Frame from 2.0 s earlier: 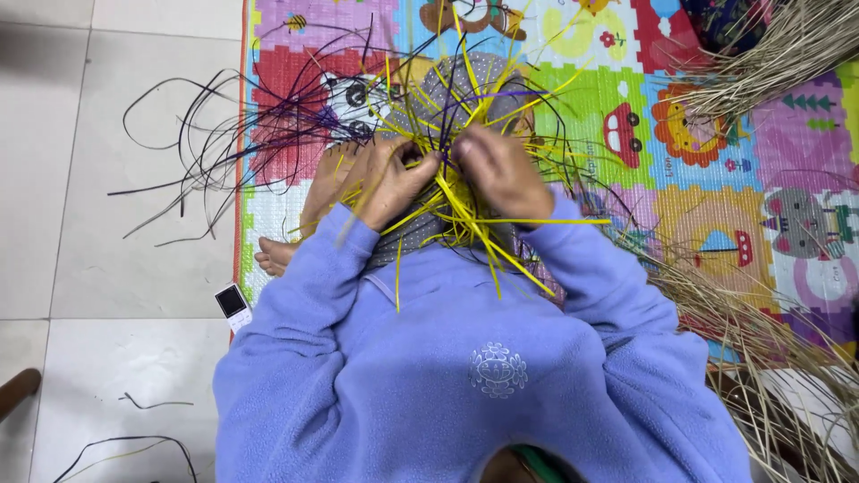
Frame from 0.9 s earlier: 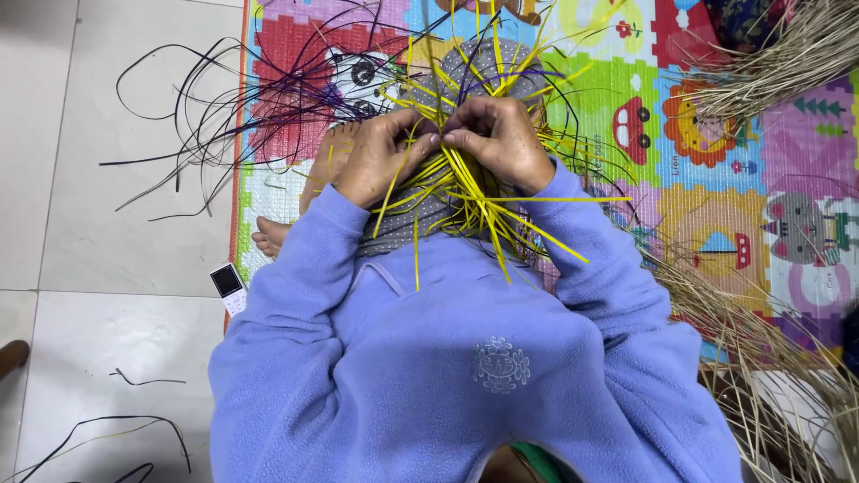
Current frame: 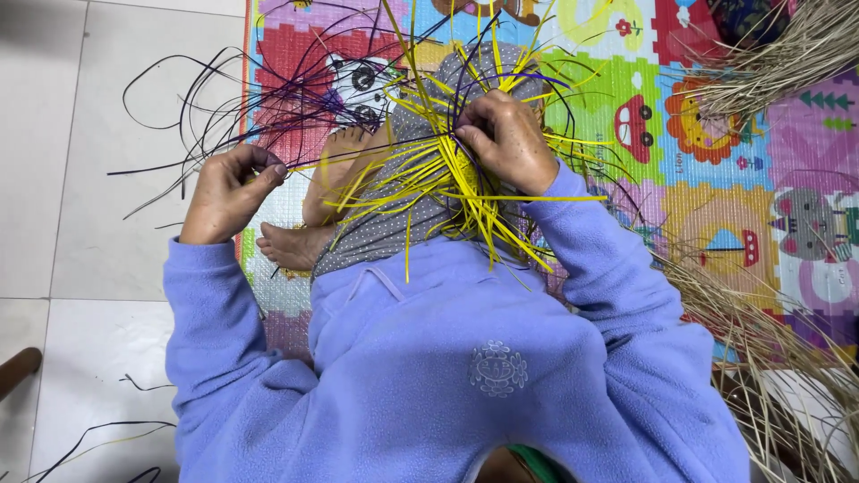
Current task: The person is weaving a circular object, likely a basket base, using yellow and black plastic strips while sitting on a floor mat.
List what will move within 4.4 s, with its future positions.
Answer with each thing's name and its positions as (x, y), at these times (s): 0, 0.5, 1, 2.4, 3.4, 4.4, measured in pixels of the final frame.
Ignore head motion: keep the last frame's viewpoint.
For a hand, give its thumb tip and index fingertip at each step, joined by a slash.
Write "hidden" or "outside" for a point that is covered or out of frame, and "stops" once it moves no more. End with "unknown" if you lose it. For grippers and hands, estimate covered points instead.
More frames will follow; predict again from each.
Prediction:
left hand: (281, 173)/(279, 170) (267, 179)/(265, 177) (267, 178)/(265, 179) (402, 146)/(401, 143) (439, 143)/(430, 141) (449, 152)/(436, 152)

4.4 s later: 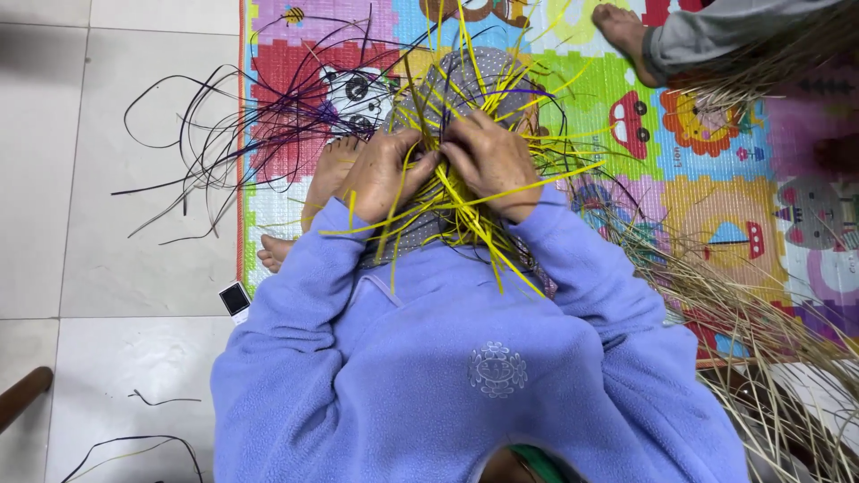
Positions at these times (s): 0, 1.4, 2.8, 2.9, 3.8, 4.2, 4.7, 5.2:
left hand: (435, 158)/(424, 159) (431, 147)/(416, 149) (432, 149)/(426, 155) (434, 147)/(429, 151) (425, 150)/(425, 152) (420, 147)/(420, 156) (420, 152)/(415, 161) (426, 152)/(425, 159)

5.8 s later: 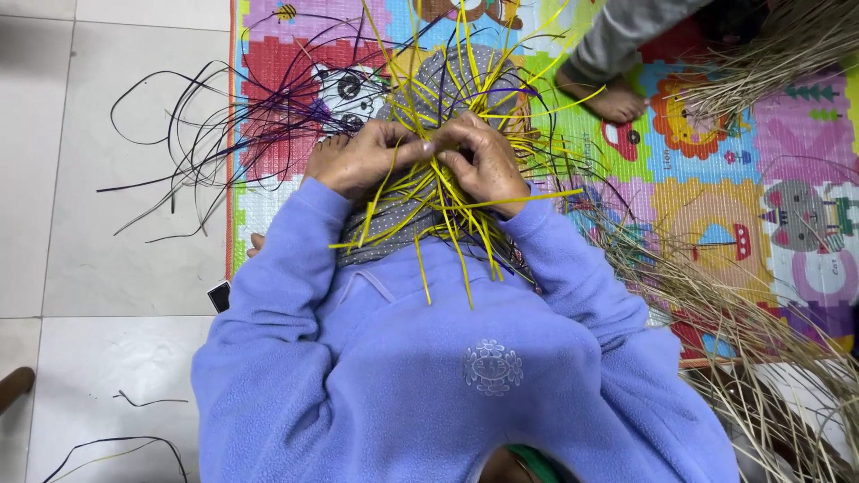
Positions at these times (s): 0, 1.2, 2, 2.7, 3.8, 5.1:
right hand: (441, 155)/(435, 148) (441, 176)/(447, 170) (446, 171)/(445, 168) (450, 147)/(440, 139) (437, 171)/(440, 155) (441, 177)/(436, 174)

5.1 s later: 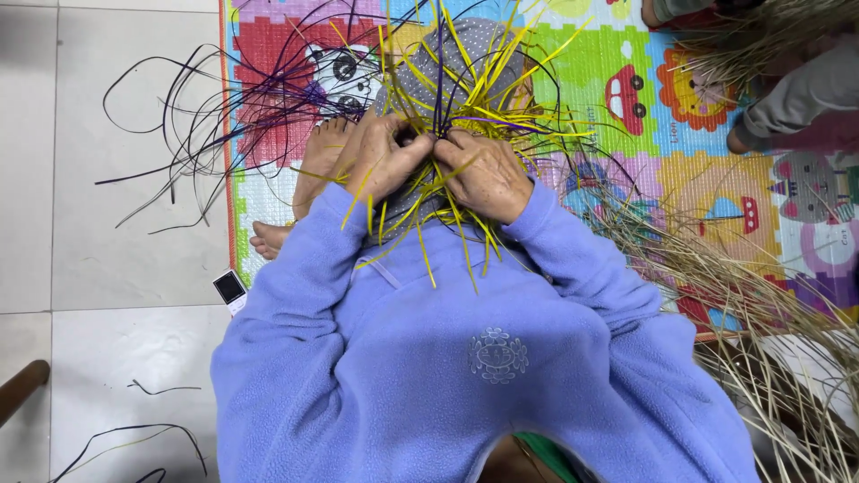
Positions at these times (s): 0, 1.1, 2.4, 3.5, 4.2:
right hand: (443, 161)/(439, 158) (437, 131)/(427, 118) (444, 148)/(440, 130) (438, 150)/(435, 146) (438, 126)/(434, 122)

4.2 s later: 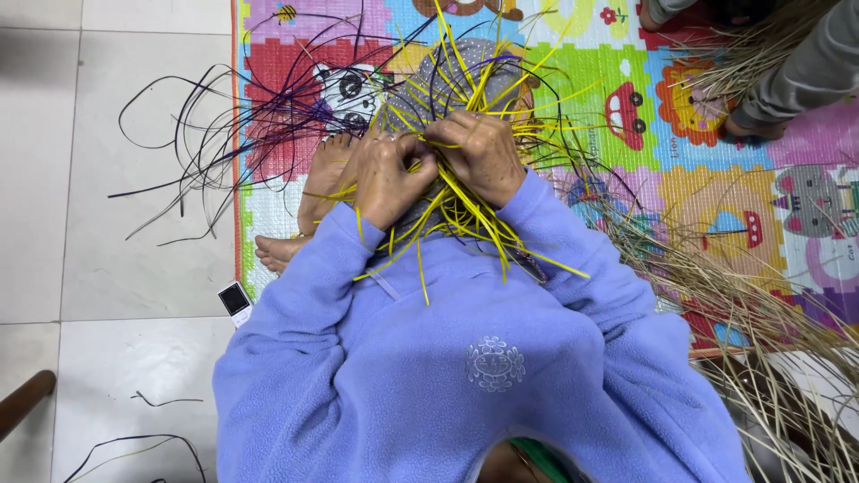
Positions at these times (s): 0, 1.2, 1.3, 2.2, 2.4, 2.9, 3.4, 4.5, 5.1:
left hand: (426, 162)/(424, 160) (426, 150)/(422, 158) (423, 150)/(419, 157) (416, 137)/(405, 172) (417, 133)/(401, 175) (424, 134)/(407, 172) (417, 148)/(411, 164) (422, 143)/(397, 165) (417, 140)/(417, 168)
right hand: (433, 137)/(429, 134) (451, 180)/(431, 173) (450, 189)/(430, 175) (432, 175)/(443, 173) (438, 166)/(442, 168) (437, 169)/(442, 167) (551, 179)/(542, 179) (702, 149)/(709, 148) (448, 167)/(449, 152)

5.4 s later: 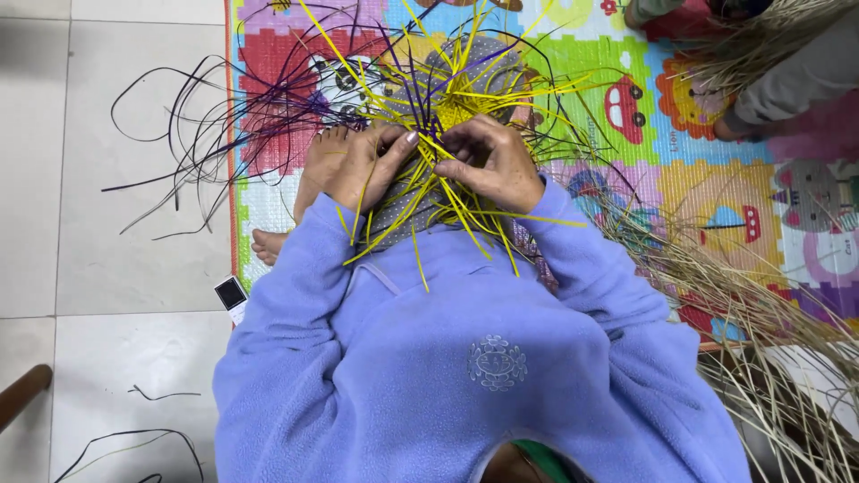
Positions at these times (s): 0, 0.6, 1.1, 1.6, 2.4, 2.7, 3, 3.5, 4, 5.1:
yellow and dark purple woven basket base: (452, 125) (455, 136) (455, 138) (457, 135) (464, 151) (453, 148) (452, 138) (445, 139) stops
left hand: (412, 139)/(414, 150) (432, 148)/(421, 138) (427, 152)/(422, 148) (434, 156)/(434, 146) (432, 150)/(424, 149) (407, 159)/(401, 157) (388, 154)/(398, 148) (405, 150)/(407, 150) (408, 164)/(409, 158) (408, 168)/(409, 162)
right hand: (437, 171)/(446, 144) (441, 157)/(432, 141) (437, 143)/(425, 128) (483, 138)/(483, 134) (430, 207)/(406, 211) (395, 230)/(370, 218) (426, 184)/(430, 146) (421, 185)/(425, 147) (418, 155)/(410, 149) (444, 177)/(430, 173)

